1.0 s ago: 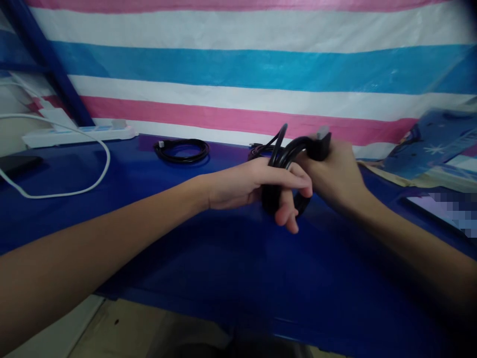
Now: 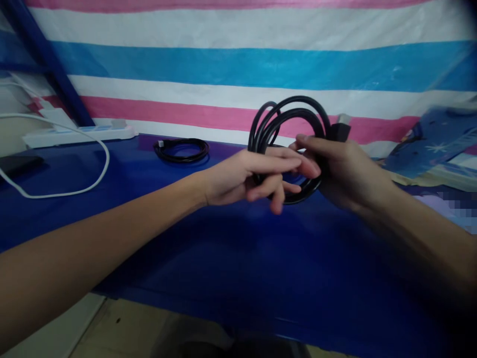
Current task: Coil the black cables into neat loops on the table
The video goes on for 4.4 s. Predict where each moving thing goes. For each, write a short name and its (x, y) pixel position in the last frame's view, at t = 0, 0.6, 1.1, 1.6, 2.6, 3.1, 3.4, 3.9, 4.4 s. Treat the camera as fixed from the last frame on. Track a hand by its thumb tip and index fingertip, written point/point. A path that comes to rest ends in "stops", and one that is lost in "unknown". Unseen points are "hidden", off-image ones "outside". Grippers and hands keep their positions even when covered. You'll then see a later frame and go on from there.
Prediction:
black HDMI cable: (289, 147) (293, 167) (285, 172) (286, 183) (284, 174) stops
left hand: (302, 160)/(315, 184) (292, 176)/(292, 168) (305, 208)/(256, 202) (309, 210)/(242, 188) (295, 187)/(266, 185) (292, 188)/(269, 187) stops
right hand: (292, 139)/(295, 149) (296, 163)/(285, 168) (294, 172)/(303, 174) (285, 168)/(284, 166) (278, 171)/(293, 184) unknown

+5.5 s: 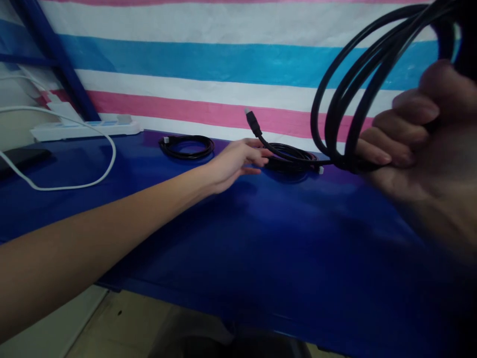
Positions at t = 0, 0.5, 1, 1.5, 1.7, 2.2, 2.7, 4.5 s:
black HDMI cable: (373, 89) (309, 142) (187, 123) (189, 135) (191, 134) (188, 145) hidden (184, 131)
black HDMI cable: (291, 158) (291, 158) (291, 158) (291, 158) (291, 158) (291, 158) (283, 155) (357, 107)
left hand: (267, 165)/(270, 143) (316, 145)/(304, 169) (186, 117)/(168, 114) (185, 125)/(152, 106) (191, 113)/(170, 87) (214, 149)/(210, 143) unknown
right hand: (407, 75)/(432, 125) (300, 136)/(321, 158) (269, 164)/(268, 155) (268, 167)/(266, 161) (268, 168)/(265, 164) (267, 168)/(262, 171) (293, 166)/(291, 165) (441, 80)/(422, 95)

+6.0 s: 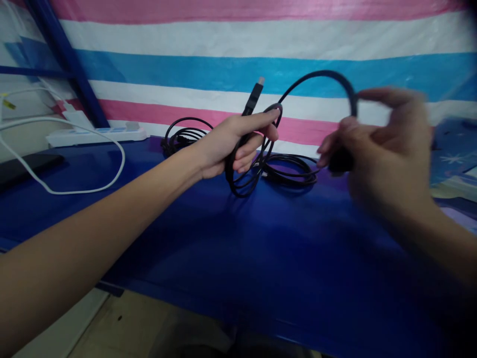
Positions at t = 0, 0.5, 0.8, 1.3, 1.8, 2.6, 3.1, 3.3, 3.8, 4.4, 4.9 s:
black HDMI cable: (272, 134) (270, 165) (271, 196) (270, 219) (270, 200) (271, 187) (271, 175) (286, 170) (307, 169) (301, 187) (299, 175)
left hand: (276, 107)/(275, 138) (253, 111)/(246, 133) (245, 167)/(238, 167) (282, 144)/(285, 155) (260, 144)/(257, 154) (261, 138)/(240, 162) (263, 146)/(265, 153) (280, 151)/(277, 163) (297, 212)/(298, 215) (269, 180)/(279, 176) (271, 151)/(271, 148)

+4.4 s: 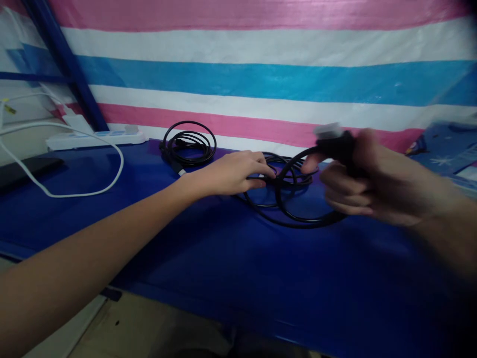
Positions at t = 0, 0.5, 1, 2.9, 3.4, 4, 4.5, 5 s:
black HDMI cable: (294, 189) (293, 178) (308, 173) (307, 147) (310, 154) (290, 190) (278, 172) (270, 190)
left hand: (265, 183)/(275, 179) (266, 154)/(267, 152) (268, 198)/(258, 178) (200, 76)/(199, 98) (224, 91)/(222, 109) (290, 136)/(309, 133) (288, 135)/(285, 148) (286, 147)/(293, 145)
right hand: (362, 129)/(304, 167) (370, 95)/(316, 137) (403, 74)/(344, 120) unknown

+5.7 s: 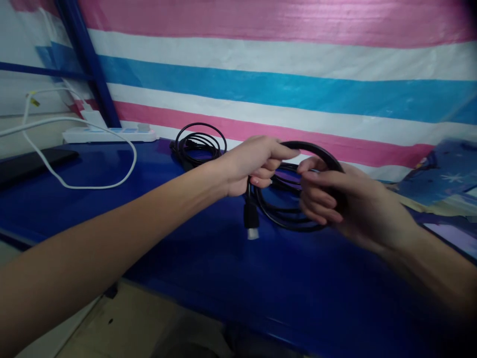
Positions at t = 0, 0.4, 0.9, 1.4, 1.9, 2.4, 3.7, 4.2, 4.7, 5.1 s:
black HDMI cable: (297, 186) (297, 152) (328, 164) (333, 174) (325, 184) (293, 203) (298, 201) (301, 149) (321, 142) (320, 156)
left hand: (307, 147)/(283, 156) (269, 143)/(269, 148) (302, 150)/(306, 177) (293, 210)/(287, 208) (278, 144)/(287, 142) (336, 157)/(308, 179) (333, 175)/(307, 179) (268, 109)/(248, 132) (277, 107)/(261, 141) (313, 134)/(296, 132)
right hand: (302, 172)/(305, 173) (272, 220)/(267, 169) (358, 119)/(360, 179) (399, 107)/(383, 161) (383, 115)/(382, 167) (284, 188)/(305, 216) (304, 181)/(316, 186) (290, 205)/(283, 151) (293, 172)/(280, 142) (330, 137)/(366, 186)

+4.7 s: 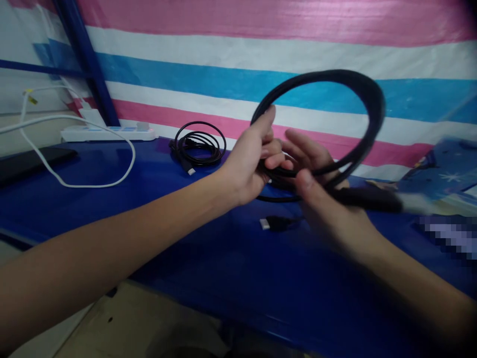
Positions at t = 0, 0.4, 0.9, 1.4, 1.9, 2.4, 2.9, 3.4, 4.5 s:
black HDMI cable: (317, 141) (316, 155) (300, 175) (297, 189) (299, 200) (307, 189) (306, 179) (306, 181) (293, 180)
left hand: (274, 106)/(257, 139) (309, 132)/(292, 131) (290, 146)/(293, 150) (289, 159)/(299, 158) (303, 172)/(310, 167) (277, 135)/(272, 136) (293, 141)/(287, 165) (332, 174)/(301, 171) (302, 159)/(275, 174)
right hand: (289, 171)/(277, 140) (326, 136)/(361, 184) (301, 162)/(304, 170) (292, 174)/(316, 196) (303, 175)/(309, 192) (319, 161)/(337, 174) (304, 171)/(321, 183) (308, 177)/(308, 188) (300, 162)/(305, 190)

